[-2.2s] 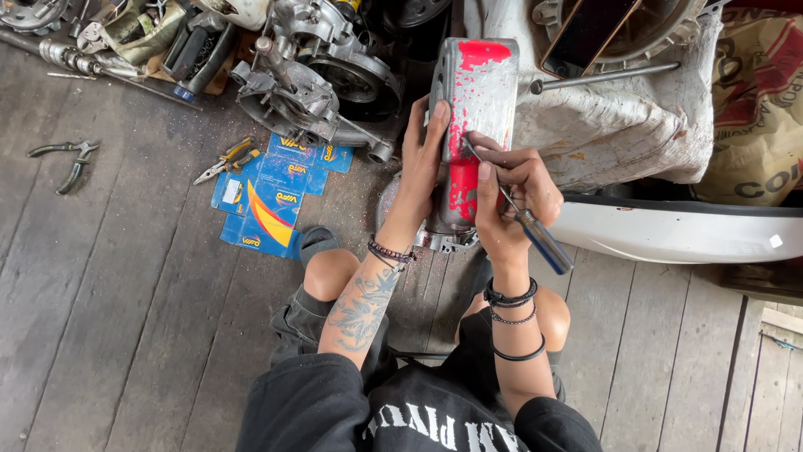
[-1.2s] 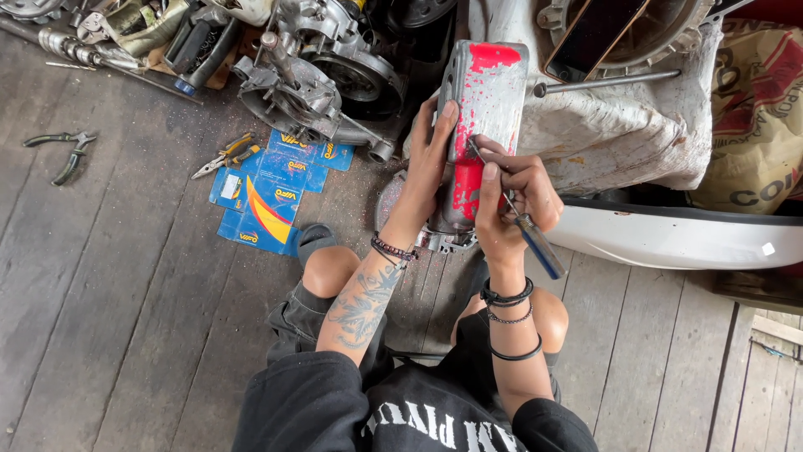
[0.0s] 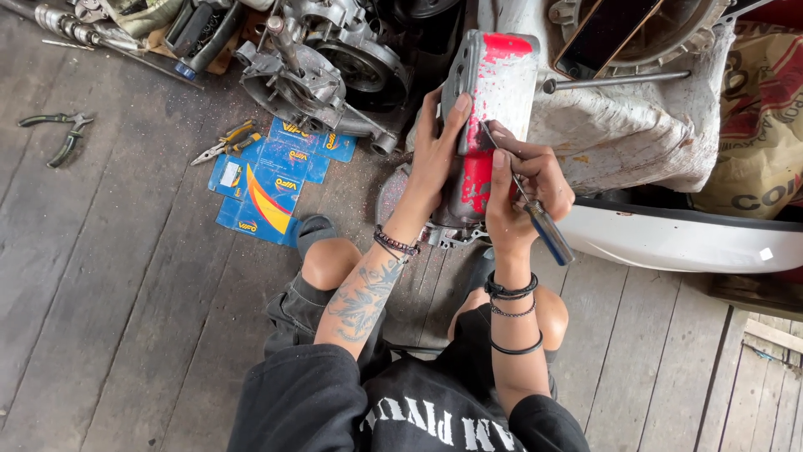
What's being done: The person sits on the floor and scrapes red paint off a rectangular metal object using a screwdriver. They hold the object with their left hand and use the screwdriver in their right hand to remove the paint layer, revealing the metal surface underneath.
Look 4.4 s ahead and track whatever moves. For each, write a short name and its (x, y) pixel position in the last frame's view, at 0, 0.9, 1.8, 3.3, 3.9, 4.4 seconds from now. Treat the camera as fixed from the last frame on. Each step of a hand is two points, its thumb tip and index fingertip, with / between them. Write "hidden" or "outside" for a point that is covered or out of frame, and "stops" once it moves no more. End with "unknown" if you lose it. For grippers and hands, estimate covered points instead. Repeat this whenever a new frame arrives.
rectangular metal cover with chipped red paint: (489, 122) (488, 119) (485, 117) (495, 101) (487, 102) (482, 104)
right hand: (503, 150)/(506, 176) (498, 152)/(500, 175) (491, 149)/(498, 174) (542, 157)/(559, 161) (489, 155)/(501, 154) (490, 159)/(502, 173)

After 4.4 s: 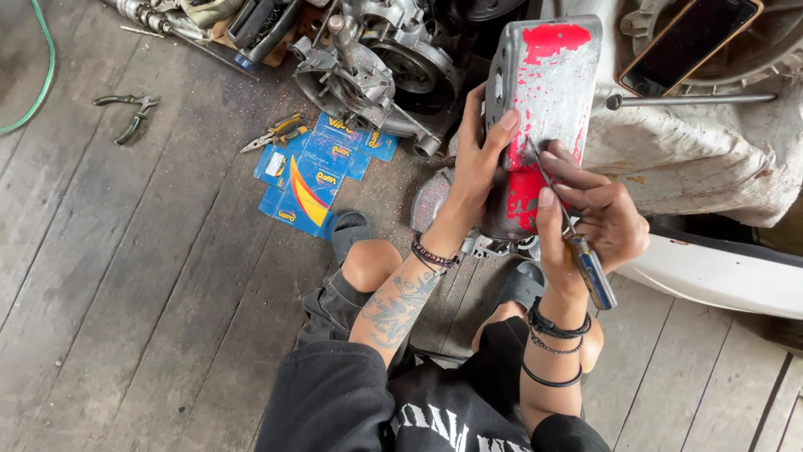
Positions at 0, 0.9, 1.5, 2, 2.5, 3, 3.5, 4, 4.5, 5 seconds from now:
blue-handled screwdriver: (572, 231) (569, 234) (567, 229) (571, 234) (563, 233) (567, 226) (563, 229) (568, 227) (558, 232) (602, 236)
left hand: (512, 115)/(504, 88) (512, 118)/(503, 92) (514, 114)/(506, 89) (519, 120)/(505, 83) (514, 116)/(495, 77) (532, 129)/(496, 74) (532, 132)/(494, 72) (534, 131)/(501, 76) (519, 120)/(497, 78) (492, 121)/(490, 77)
right hand: (550, 185)/(560, 201) (550, 187)/(559, 213) (543, 184)/(552, 207) (549, 187)/(556, 206) (536, 182)/(543, 203) (549, 178)/(557, 194) (551, 183)/(563, 203) (551, 181)/(563, 197) (537, 186)/(546, 199) (590, 191)/(596, 210)

